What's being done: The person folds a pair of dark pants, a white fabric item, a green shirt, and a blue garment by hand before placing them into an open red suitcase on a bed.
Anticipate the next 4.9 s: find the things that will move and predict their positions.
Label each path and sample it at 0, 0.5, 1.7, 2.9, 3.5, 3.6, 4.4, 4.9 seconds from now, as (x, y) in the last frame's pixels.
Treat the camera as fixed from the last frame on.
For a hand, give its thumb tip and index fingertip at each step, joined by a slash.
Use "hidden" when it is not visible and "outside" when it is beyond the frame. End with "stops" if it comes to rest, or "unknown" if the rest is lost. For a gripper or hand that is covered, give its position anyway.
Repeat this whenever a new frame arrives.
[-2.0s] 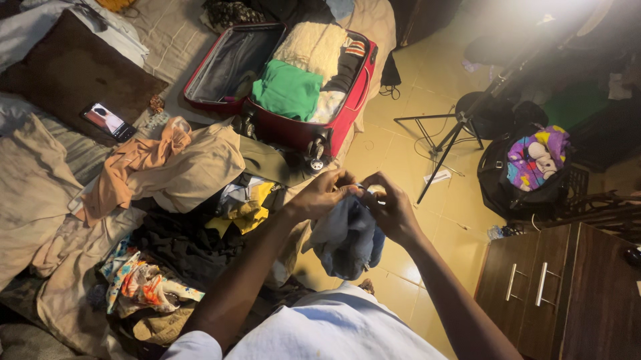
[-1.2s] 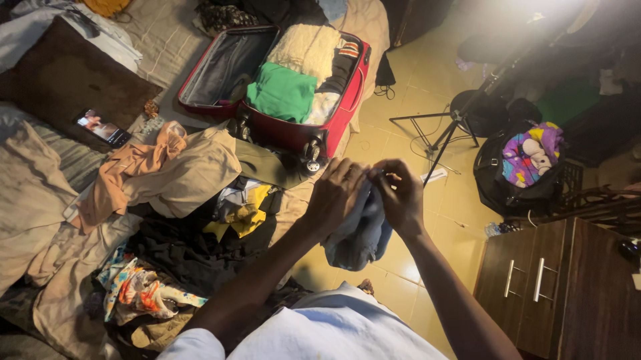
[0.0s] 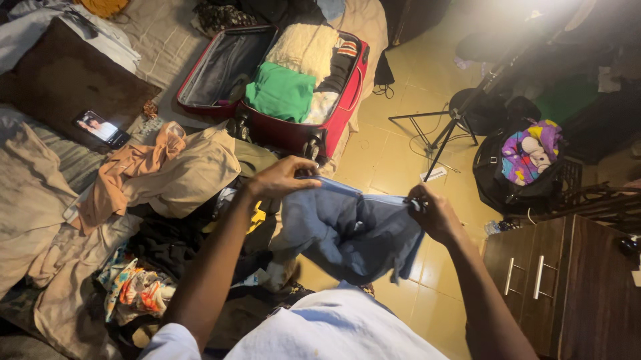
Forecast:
blue garment: (351, 230) (362, 221) (346, 236) (353, 238) (358, 233) (360, 233) (354, 225) (358, 209)
left hand: (319, 186)/(318, 181) (337, 178)/(336, 175) (362, 180)/(359, 181) (357, 179)/(350, 178) (363, 181)/(364, 177) (361, 185)/(363, 177) (358, 165)/(347, 165) (338, 168)/(329, 167)
right hand: (410, 210)/(412, 199) (410, 190)/(413, 181) (365, 190)/(366, 189) (360, 186)/(362, 180) (373, 181)/(371, 175) (375, 183)/(372, 178) (374, 194)/(381, 173) (400, 184)/(401, 170)

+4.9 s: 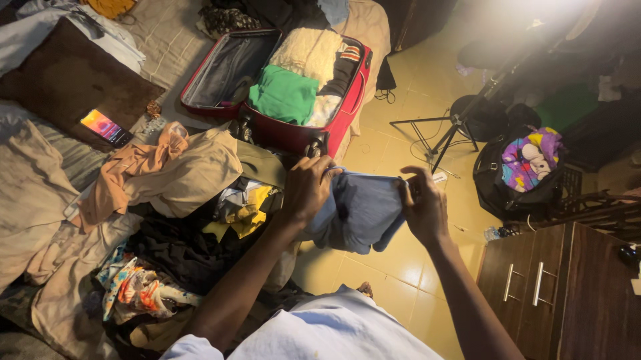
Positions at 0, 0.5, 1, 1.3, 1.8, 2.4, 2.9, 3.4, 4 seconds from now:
blue garment: (361, 210) (367, 228) (374, 233) (369, 232) (343, 241) (342, 250) (353, 246) (351, 229) (360, 229)
left hand: (342, 169)/(332, 169) (345, 203)/(336, 193) (346, 202)/(345, 201) (364, 184)/(370, 183) (368, 189)/(366, 186) (357, 196)/(354, 185) (361, 196)/(356, 184) (346, 183)/(349, 175) (327, 179)/(326, 171)
right hand: (402, 186)/(403, 173) (412, 180)/(412, 173) (442, 179)/(445, 170) (416, 189)/(417, 180) (375, 198)/(377, 187) (364, 201)/(364, 182) (368, 188)/(370, 182) (381, 189)/(381, 177) (396, 206)/(394, 196)

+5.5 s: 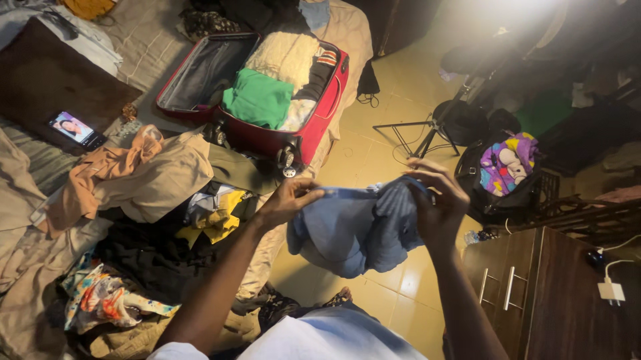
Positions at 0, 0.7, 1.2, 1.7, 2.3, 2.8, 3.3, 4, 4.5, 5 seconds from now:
blue garment: (356, 226) (350, 244) (330, 246) (307, 238) (306, 224) (336, 214) (350, 233) (340, 233) (319, 233) (311, 236)
left hand: (323, 196)/(327, 195) (363, 195)/(357, 191) (339, 196)/(337, 188) (313, 189)/(309, 182) (298, 173)/(306, 165) (271, 170)/(281, 162) (320, 179)/(324, 183) (348, 172)/(354, 180) (335, 183)/(335, 183) (324, 183)/(321, 182)
right hand: (411, 187)/(410, 176) (367, 205)/(370, 194) (350, 205)/(345, 193) (327, 194)/(328, 187) (338, 186)/(336, 177) (407, 188)/(397, 180) (409, 204)/(406, 198) (362, 197)/(364, 184) (338, 193)/(345, 185) (333, 195)/(328, 183)

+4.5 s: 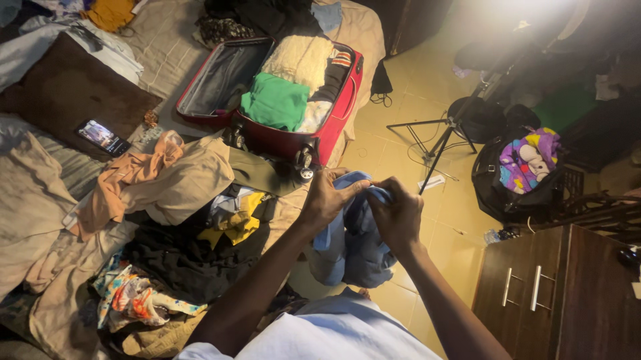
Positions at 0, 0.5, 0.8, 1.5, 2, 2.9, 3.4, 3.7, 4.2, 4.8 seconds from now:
blue garment: (352, 233) (344, 235) (350, 231) (385, 232) (380, 217) (364, 202) (372, 214) (362, 212) (356, 216) (352, 223)
left hand: (367, 183)/(366, 183) (356, 183)/(351, 182) (362, 180)/(357, 177) (381, 195)/(387, 173) (357, 283)/(349, 253) (347, 270)/(344, 263) (336, 175)/(341, 170) (337, 166)/(330, 162) (350, 182)/(350, 182) (364, 175)/(362, 174)
right hand: (370, 192)/(376, 185) (366, 194)/(361, 183) (371, 190)/(375, 172) (391, 183)/(398, 174) (411, 179)/(406, 167) (393, 161)/(394, 151) (408, 171)/(414, 167) (421, 192)/(417, 184) (398, 189)/(396, 181) (373, 185)/(373, 179)

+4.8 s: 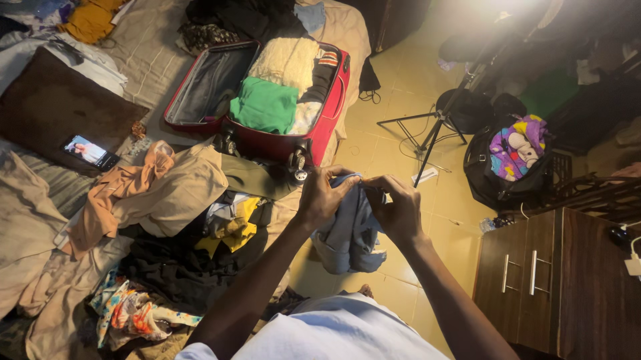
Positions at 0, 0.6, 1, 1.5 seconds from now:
blue garment: (350, 226) (341, 235) (335, 237) (342, 232)
left hand: (358, 178)/(356, 176) (349, 193)/(345, 184) (339, 191)/(338, 183) (342, 187)/(338, 179)
right hand: (368, 187)/(367, 181) (356, 193)/(356, 181) (347, 194)/(353, 183) (349, 187)/(349, 181)

